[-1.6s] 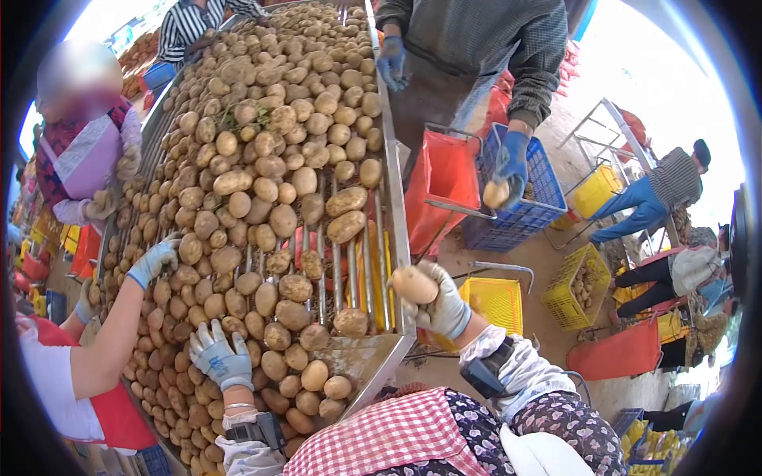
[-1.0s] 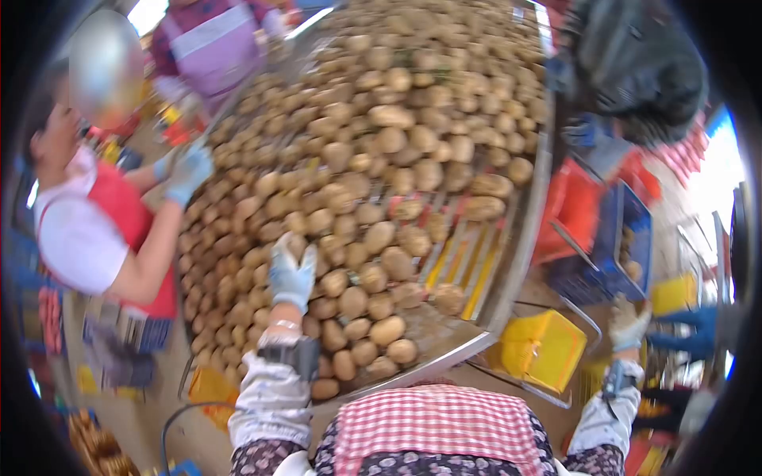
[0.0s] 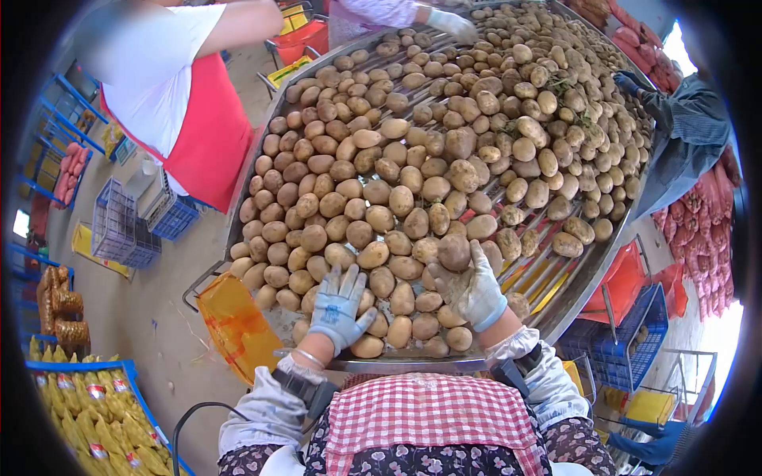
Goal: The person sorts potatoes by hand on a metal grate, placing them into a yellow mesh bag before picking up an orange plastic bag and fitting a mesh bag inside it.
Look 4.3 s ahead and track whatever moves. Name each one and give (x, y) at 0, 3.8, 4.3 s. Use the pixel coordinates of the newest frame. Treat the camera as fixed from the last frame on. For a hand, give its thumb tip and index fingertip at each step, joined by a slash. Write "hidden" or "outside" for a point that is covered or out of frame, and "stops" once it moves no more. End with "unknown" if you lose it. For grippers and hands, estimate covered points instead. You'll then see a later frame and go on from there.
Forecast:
dark round potato: (454, 252) hidden (418, 260)
left hand: (369, 304)/(361, 270) (247, 390)/(228, 384) (348, 307)/(337, 266)
right hand: (477, 240)/(442, 247) (366, 302)/(352, 275) (442, 248)/(418, 243)

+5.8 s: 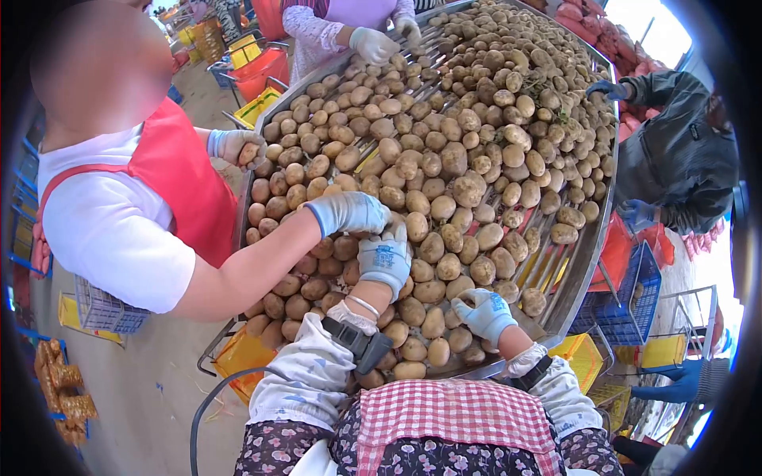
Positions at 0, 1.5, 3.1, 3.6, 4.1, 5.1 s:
dark round potato: hidden (509, 311) (551, 372) (597, 383) hidden hidden
light tan potato: hidden (484, 294) (558, 338) (610, 366) hidden hidden
left hand: (410, 251)/(404, 230) (452, 221)/(441, 200) (467, 326)/(467, 331) (430, 330)/(429, 335) (562, 310)/(560, 302) (482, 246)/(468, 224)
right hand: (454, 303)/(459, 299) (514, 281)/(510, 274) (575, 340)/(551, 334) (621, 370)/(610, 362) (585, 336)/(593, 311) (548, 380)/(553, 363)

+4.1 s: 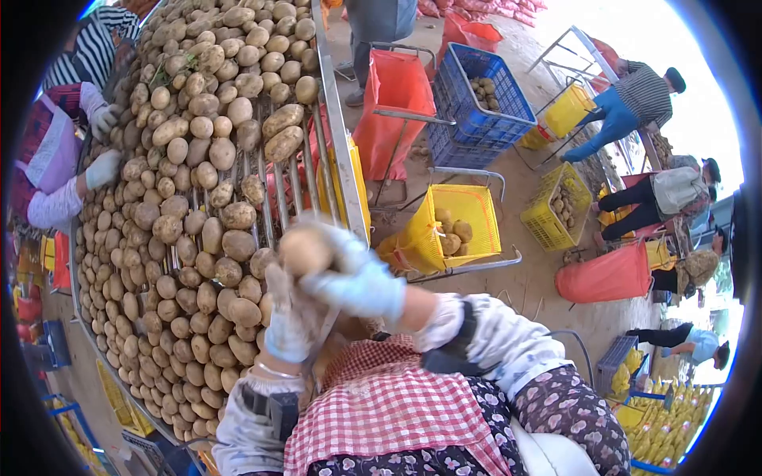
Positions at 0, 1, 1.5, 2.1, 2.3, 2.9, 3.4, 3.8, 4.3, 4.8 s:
large brown potato: hidden hidden hidden hidden hidden (460, 219) (279, 171) (298, 165) stops
medium brown potato: hidden hidden hidden hidden hidden (491, 233) (315, 208) (323, 216) stops
left hand: (253, 274)/(283, 242) (208, 255)/(183, 253) (211, 250)/(186, 254) (219, 247)/(188, 254) (218, 248)/(188, 255) (203, 245)/(185, 253) (286, 238)/(256, 212) (359, 315)/(374, 306) (445, 231)/(421, 229) (439, 235)/(424, 243)
right hand: (321, 264)/(317, 216) (450, 254)/(443, 231) (441, 239)/(448, 242) (441, 242)/(447, 252) (441, 240)/(447, 249) (466, 213)/(461, 221) (279, 185)/(298, 162) (496, 185)/(495, 187) (496, 168)/(491, 200) (494, 196)/(483, 195)

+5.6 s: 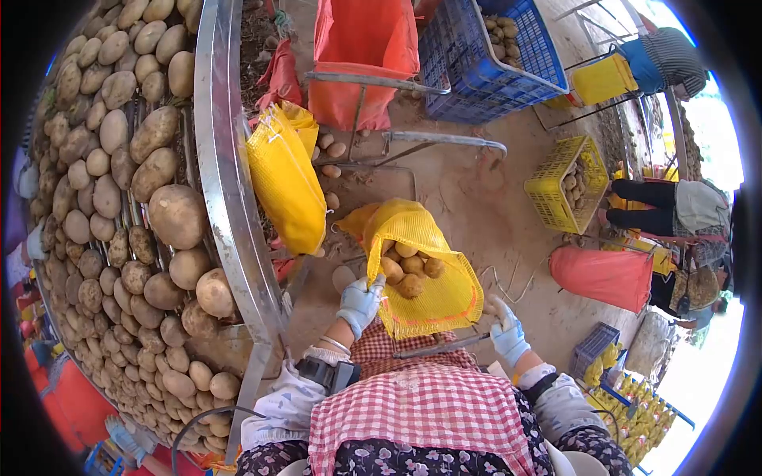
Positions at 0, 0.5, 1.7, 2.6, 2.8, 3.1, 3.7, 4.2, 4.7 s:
yellow mesh bag: (417, 268) (405, 259) (353, 349) outside outside outside (251, 459) (210, 464) (171, 449)
left hand: (378, 276)/(377, 287) (360, 266)/(367, 271) (354, 411)/(367, 402) outside outside outside outside outside outside/(184, 473)
right hand: (491, 326)/(487, 301) (490, 322)/(490, 315) (402, 291)/(410, 295) outside/(305, 475) outside outside (237, 462)/(240, 464) (196, 463)/(202, 465) (156, 453)/(161, 455)

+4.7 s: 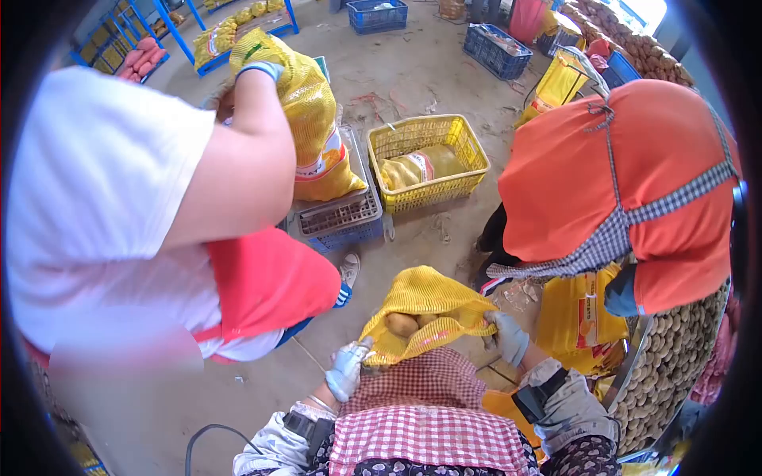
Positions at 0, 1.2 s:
yellow mesh bag: (426, 313) (392, 221)
left hand: (366, 341)/(375, 343) (363, 267)/(371, 279)
right hand: (485, 312)/(478, 324) (487, 436)/(474, 434)

